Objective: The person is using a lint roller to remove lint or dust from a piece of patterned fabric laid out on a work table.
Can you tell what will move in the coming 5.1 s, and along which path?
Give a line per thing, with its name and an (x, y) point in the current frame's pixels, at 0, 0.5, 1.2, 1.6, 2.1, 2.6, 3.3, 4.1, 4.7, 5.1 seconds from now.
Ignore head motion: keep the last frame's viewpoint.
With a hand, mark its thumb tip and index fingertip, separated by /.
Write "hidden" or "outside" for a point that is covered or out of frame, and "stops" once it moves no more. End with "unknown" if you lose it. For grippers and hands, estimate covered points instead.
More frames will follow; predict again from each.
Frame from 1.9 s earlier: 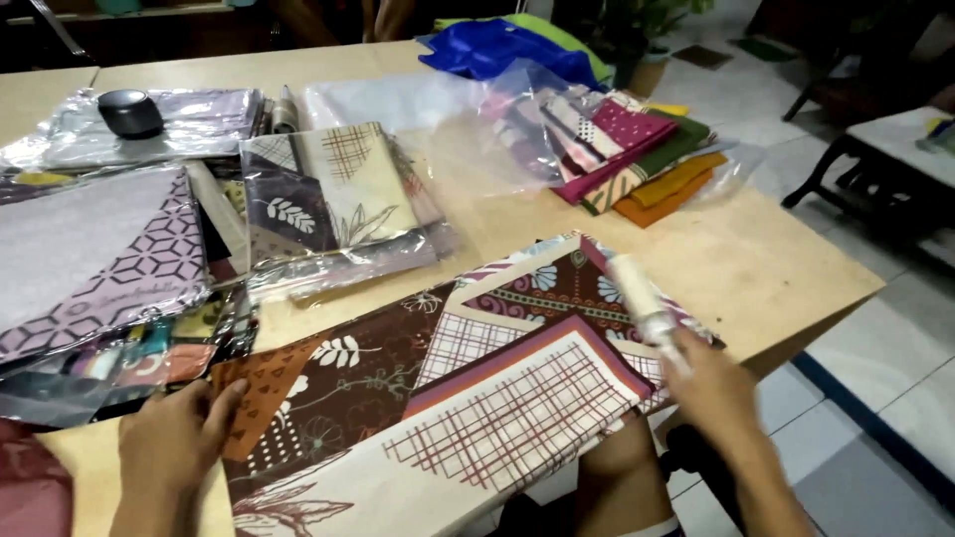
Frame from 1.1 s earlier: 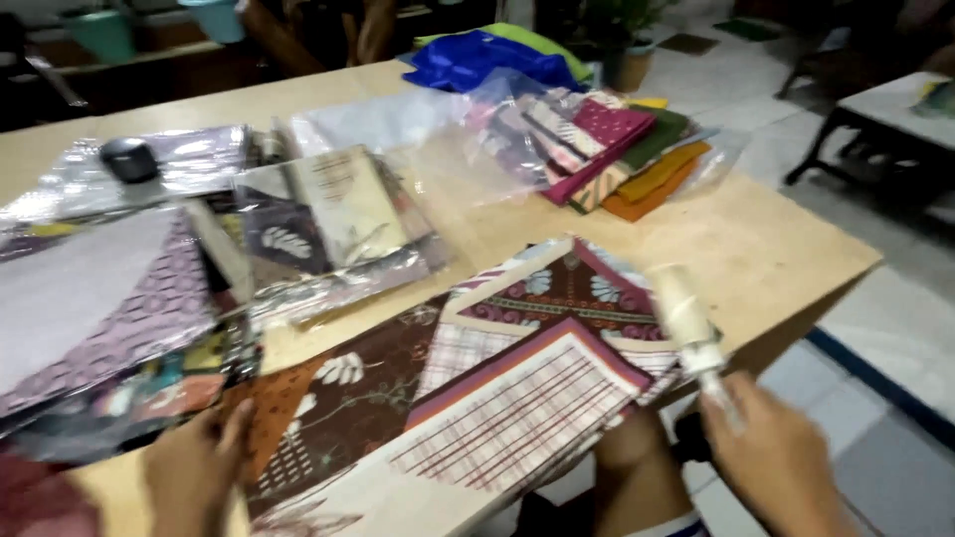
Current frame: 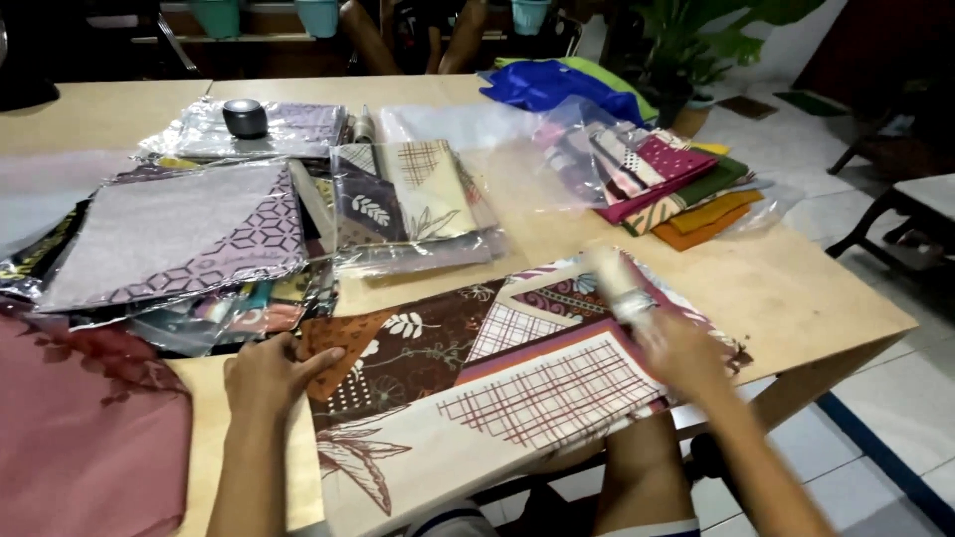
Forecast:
white lint roller: (624, 292) (637, 291) (532, 311) (599, 342) (756, 345) (341, 492) (424, 359) (433, 328) (527, 415) (508, 331)
left hand: (343, 356)/(298, 365) (331, 345)/(298, 362) (329, 339)/(293, 361) (337, 348)/(292, 367) (328, 338)/(292, 358) (288, 315)/(289, 346) (311, 334)/(293, 342) (324, 333)/(295, 349) (326, 330)/(289, 356) (333, 337)/(296, 353)
right hand: (635, 342)/(643, 323) (639, 338)/(646, 324) (563, 347)/(558, 347) (630, 398)/(620, 377) (753, 403)/(763, 397) outside/(423, 534) (495, 371)/(483, 350) (497, 325)/(491, 321) (589, 361)/(571, 373) (562, 329)/(557, 320)

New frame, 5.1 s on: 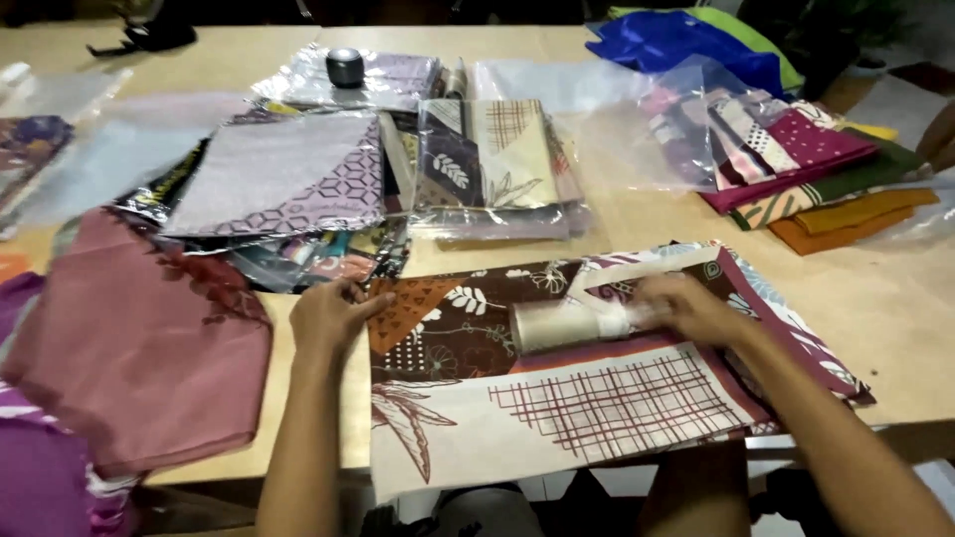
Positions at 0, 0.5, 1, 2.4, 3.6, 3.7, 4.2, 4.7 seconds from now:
white lint roller: (576, 324) (654, 247) (767, 285) (682, 290) (951, 314) outside outside outside
left hand: (399, 303)/(364, 312) (396, 299)/(362, 318) (396, 301)/(361, 319) (421, 394)/(391, 346) (450, 513)/(437, 412) (439, 498)/(431, 418) (420, 459)/(426, 416) (429, 486)/(421, 425)
right hand: (638, 331)/(633, 321) (710, 276)/(702, 255) (828, 300)/(814, 281) (703, 341)/(705, 345) outside outside (941, 321)/(940, 319) (940, 323)/(937, 317)

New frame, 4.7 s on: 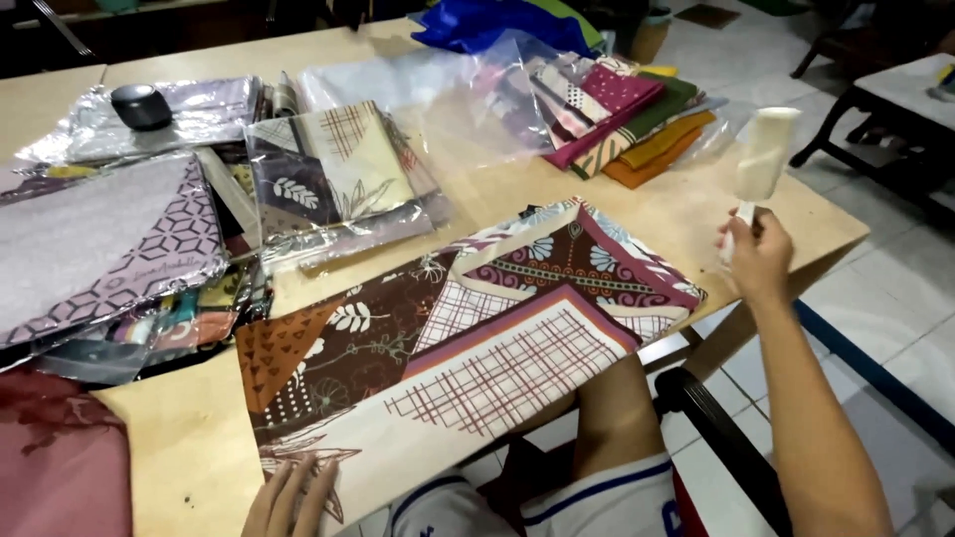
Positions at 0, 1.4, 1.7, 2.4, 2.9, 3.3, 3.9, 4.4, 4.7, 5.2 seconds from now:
white lint roller: (760, 173) (706, 218) (706, 218) (706, 218) (712, 208) (717, 200) (407, 303) (611, 215) (471, 285) (664, 249)
brown and cream patterned fabric: (455, 351) (495, 337) (497, 338) (499, 387) (503, 322) (486, 328) stops
left hand: (359, 517)/(335, 461) (315, 463)/(324, 429) (308, 465)/(321, 427) (163, 512)/(167, 442) (267, 315)/(238, 298) (339, 373)/(312, 329) (313, 352)/(291, 319) (324, 352)/(292, 321) (308, 352)/(291, 320) (312, 350)/(293, 316)
right hand: (733, 220)/(730, 216) (684, 243)/(739, 230) (543, 412)/(549, 327) (756, 261)/(714, 242) (590, 192)/(596, 172) (709, 221)/(737, 206) (428, 363)/(433, 358) (608, 253)/(629, 254) (493, 325)/(493, 318) (672, 288)/(669, 281)

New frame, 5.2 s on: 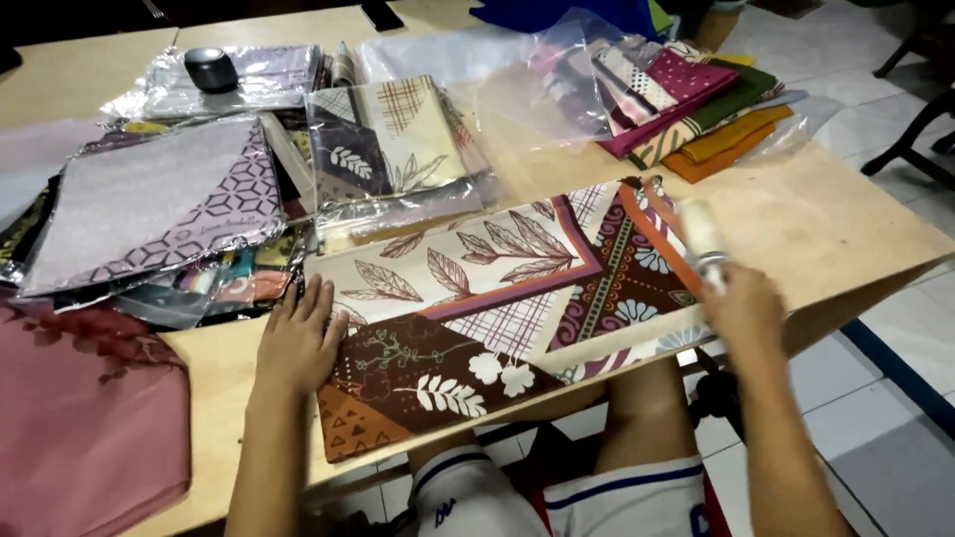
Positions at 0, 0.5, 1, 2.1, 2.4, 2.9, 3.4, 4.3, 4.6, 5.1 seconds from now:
white lint roller: (706, 245) (504, 342) (545, 336) (358, 267) (394, 465) (421, 383) (438, 282) (563, 331) (531, 243) (562, 236)
left hand: (345, 313)/(329, 279) (355, 385)/(334, 344) (344, 386)/(335, 348) (297, 293)/(299, 278) (312, 287)/(297, 262) (310, 290)/(316, 276) (318, 301)/(316, 276) (323, 292)/(316, 273) (324, 301)/(322, 276) (324, 302)/(322, 277)
right hand: (710, 287)/(708, 279) (538, 393)/(534, 386) (575, 399)/(561, 370) (417, 274)/(413, 264) (459, 385)/(448, 386) (485, 343)/(483, 348) (502, 277)/(487, 262) (609, 299)/(606, 302) (578, 247)/(576, 238) (587, 284)/(595, 276)

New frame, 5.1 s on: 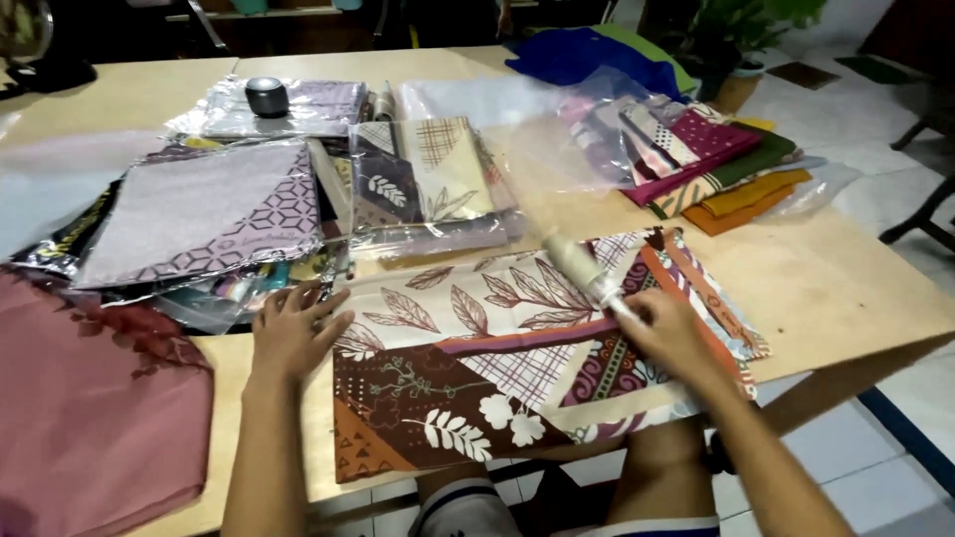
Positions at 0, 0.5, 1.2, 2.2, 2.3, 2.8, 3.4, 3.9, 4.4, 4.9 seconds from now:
white lint roller: (588, 276) (640, 293) (736, 323) (680, 341) (731, 324) (650, 312) (647, 271) (661, 279) (688, 323) (730, 343)
right hand: (609, 326)/(616, 318) (670, 339)/(671, 331) (748, 379)/(755, 386) (707, 390)/(711, 382) (742, 376)/(755, 377) (685, 356)/(690, 364) (673, 304)/(681, 305) (689, 320)/(695, 320) (729, 376)/(739, 374) (776, 409)/(781, 410)

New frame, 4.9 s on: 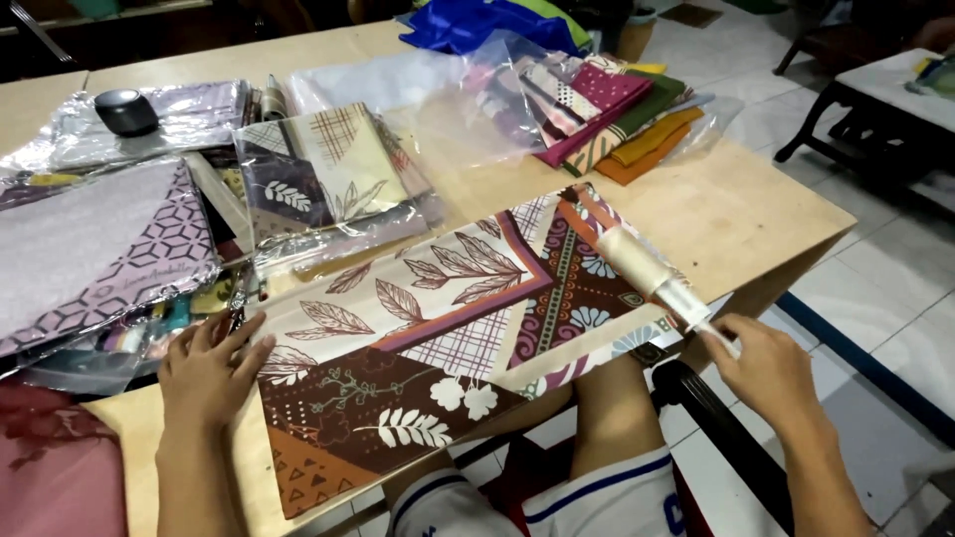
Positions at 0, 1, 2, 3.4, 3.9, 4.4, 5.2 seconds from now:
white lint roller: (657, 282) (778, 203) (665, 254) (604, 207) (564, 265) (672, 261) (591, 328)
right hand: (704, 335)/(709, 335) (717, 245)/(715, 245) (700, 294)/(701, 284) (611, 237)/(627, 241) (602, 293)/(598, 279) (685, 298)/(697, 304) (623, 372)/(623, 360)

